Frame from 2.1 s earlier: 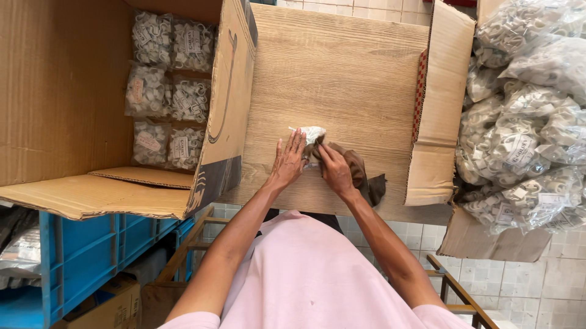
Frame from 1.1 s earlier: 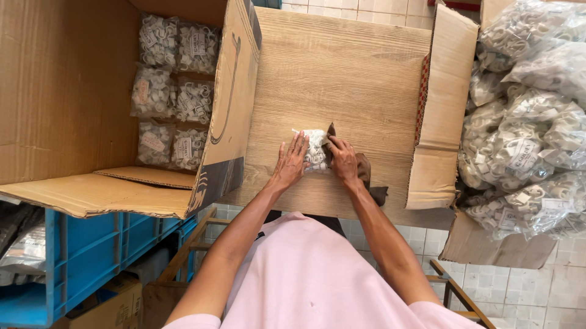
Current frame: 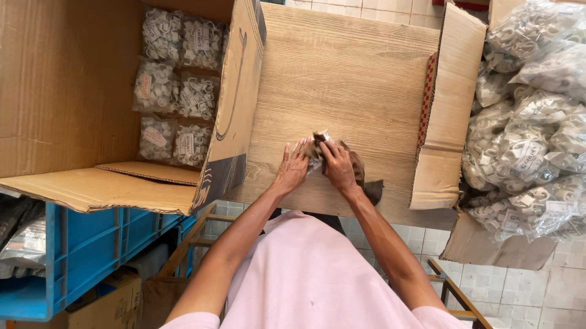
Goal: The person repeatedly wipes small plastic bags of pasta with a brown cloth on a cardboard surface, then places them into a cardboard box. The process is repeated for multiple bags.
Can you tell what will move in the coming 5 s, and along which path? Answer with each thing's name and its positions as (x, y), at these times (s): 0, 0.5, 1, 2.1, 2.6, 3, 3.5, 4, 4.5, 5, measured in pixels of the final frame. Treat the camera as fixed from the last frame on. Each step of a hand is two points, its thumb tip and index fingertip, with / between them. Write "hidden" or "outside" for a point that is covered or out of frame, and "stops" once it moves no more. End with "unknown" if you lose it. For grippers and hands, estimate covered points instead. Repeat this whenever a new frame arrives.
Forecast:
brown cloth: (355, 167) (354, 170) (355, 167) (353, 168) (358, 180) (353, 178) (358, 182) (359, 174) (366, 165) (368, 158)
left hand: (310, 169)/(312, 150) (306, 169)/(313, 149) (303, 166)/(312, 150) (297, 170)/(305, 143) (298, 166)/(315, 145) (297, 168)/(309, 143) (322, 168)/(309, 141) (307, 172)/(314, 142) (305, 169)/(312, 144) (305, 163)/(314, 147)
right hand: (328, 158)/(320, 143) (325, 159)/(317, 144) (326, 156)/(319, 142) (317, 151)/(312, 142) (345, 157)/(341, 142) (335, 157)/(327, 139) (342, 152)/(333, 141) (336, 145)/(327, 131) (356, 147)/(354, 126) (327, 162)/(331, 152)

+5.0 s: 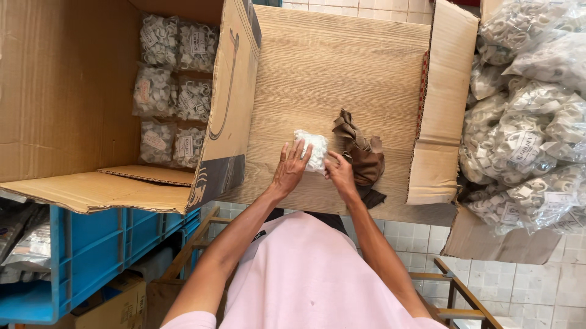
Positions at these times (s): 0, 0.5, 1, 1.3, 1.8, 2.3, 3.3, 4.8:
small clear bag of white pieces: (310, 151) (328, 160) (323, 157) (232, 101) (168, 74) (187, 97) (186, 93) (194, 98)
left hand: (303, 163)/(311, 147) (315, 190)/(326, 145) (302, 180)/(324, 164) (216, 123)/(234, 121) (145, 82)/(171, 74) (180, 127)/(188, 90) (186, 115)/(188, 89) (334, 147)/(351, 127)
right hand: (325, 160)/(328, 151) (326, 173)/(330, 155) (333, 169)/(334, 146) (253, 109)/(255, 65) (173, 60)/(183, 58) (205, 108)/(217, 101) (188, 116)/(207, 105) (366, 157)/(366, 135)

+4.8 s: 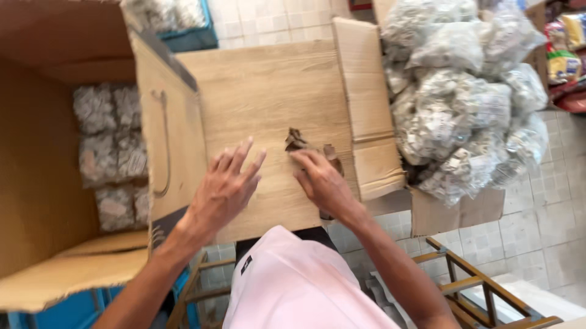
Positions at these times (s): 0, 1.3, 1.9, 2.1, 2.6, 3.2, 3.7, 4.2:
brown cloth: (316, 157) (316, 157) (316, 157) (316, 157) (316, 157) (316, 157) (316, 157) (310, 173)
small clear bag of white pieces: (432, 130) (464, 111) (476, 123) (455, 163) (284, 201) (258, 192) (267, 177) (265, 179)
left hand: (258, 174)/(265, 153) (473, 131)/(502, 82) (489, 140)/(520, 120) (449, 159)/(495, 171) (274, 208)/(286, 197) (242, 199)/(239, 182) (270, 189)/(251, 171) (272, 196)/(260, 171)
right hand: (295, 173)/(289, 154) (508, 110)/(511, 105) (516, 132)/(516, 118) (506, 154)/(474, 144) (295, 201)/(293, 196) (274, 191)/(275, 182) (283, 183)/(277, 170) (291, 169)/(286, 153)

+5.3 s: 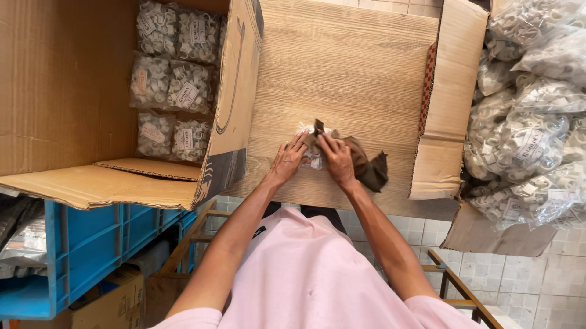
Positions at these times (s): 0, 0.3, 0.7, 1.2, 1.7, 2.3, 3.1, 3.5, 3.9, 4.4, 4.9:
brown cloth: (355, 158) (361, 159) (359, 161) (351, 159) (354, 165) (370, 172) (355, 157) (353, 158) (350, 158) (353, 161) (362, 166)
small clear bag of white pieces: (312, 146) (311, 145) (307, 140) (302, 139) (305, 139) stops
left hand: (309, 163)/(312, 140) (301, 154)/(318, 138) (307, 156)/(311, 133) (304, 156)/(309, 138) (306, 156)/(312, 132) (304, 155)/(312, 132) (304, 155)/(311, 135) (303, 154)/(309, 132) stops
right hand: (327, 151)/(319, 136) (335, 147)/(328, 128) (332, 144)/(330, 126) (321, 151)/(315, 131) (330, 162)/(325, 141) (346, 160)/(340, 142) (331, 150)/(318, 131) (324, 157)/(315, 137) (322, 153)/(314, 136) (324, 159)/(313, 139) (331, 164)/(320, 151)

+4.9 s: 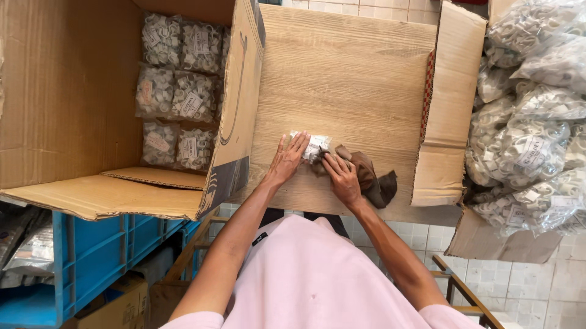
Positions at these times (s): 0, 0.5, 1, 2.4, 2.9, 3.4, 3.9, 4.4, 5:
brown cloth: (363, 174) (375, 176) (358, 169) (354, 159) (350, 162) (363, 166) (369, 169) (364, 169) (359, 167)
left hand: (304, 162)/(310, 136) (302, 162)/(314, 138) (312, 164)/(305, 138) (308, 169)/(305, 137) (303, 164)/(303, 137) (302, 169)/(307, 136) (305, 161)/(304, 135) (317, 171)/(309, 138) (309, 170)/(310, 141)
right hand: (332, 171)/(321, 159) (348, 169)/(345, 161) (325, 160)/(321, 150) (320, 151)/(315, 138) (319, 161)/(312, 150) (335, 158)/(326, 143) (345, 156)/(341, 140) (338, 154)/(333, 140) (329, 162)/(322, 149)

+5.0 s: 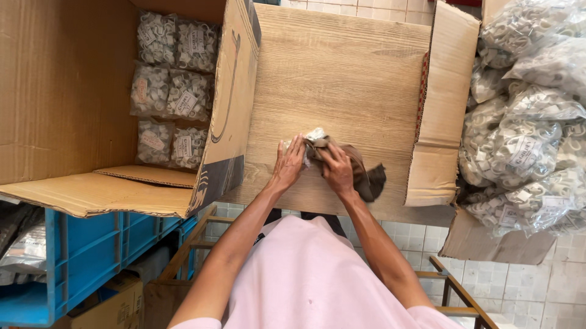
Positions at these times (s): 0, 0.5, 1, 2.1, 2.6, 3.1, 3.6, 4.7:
left hand: (305, 170)/(306, 142) (297, 170)/(309, 143) (295, 168)/(309, 142) (300, 171)/(307, 147) (300, 169)/(309, 142) (297, 168)/(309, 142) (293, 168)/(309, 141) (294, 163)/(298, 141)
right hand: (324, 162)/(318, 149) (323, 162)/(316, 149) (321, 168)/(313, 154) (325, 167)/(316, 153) (329, 170)/(321, 156) (327, 172)/(321, 161) (320, 168)/(314, 159) (315, 166)/(306, 158)

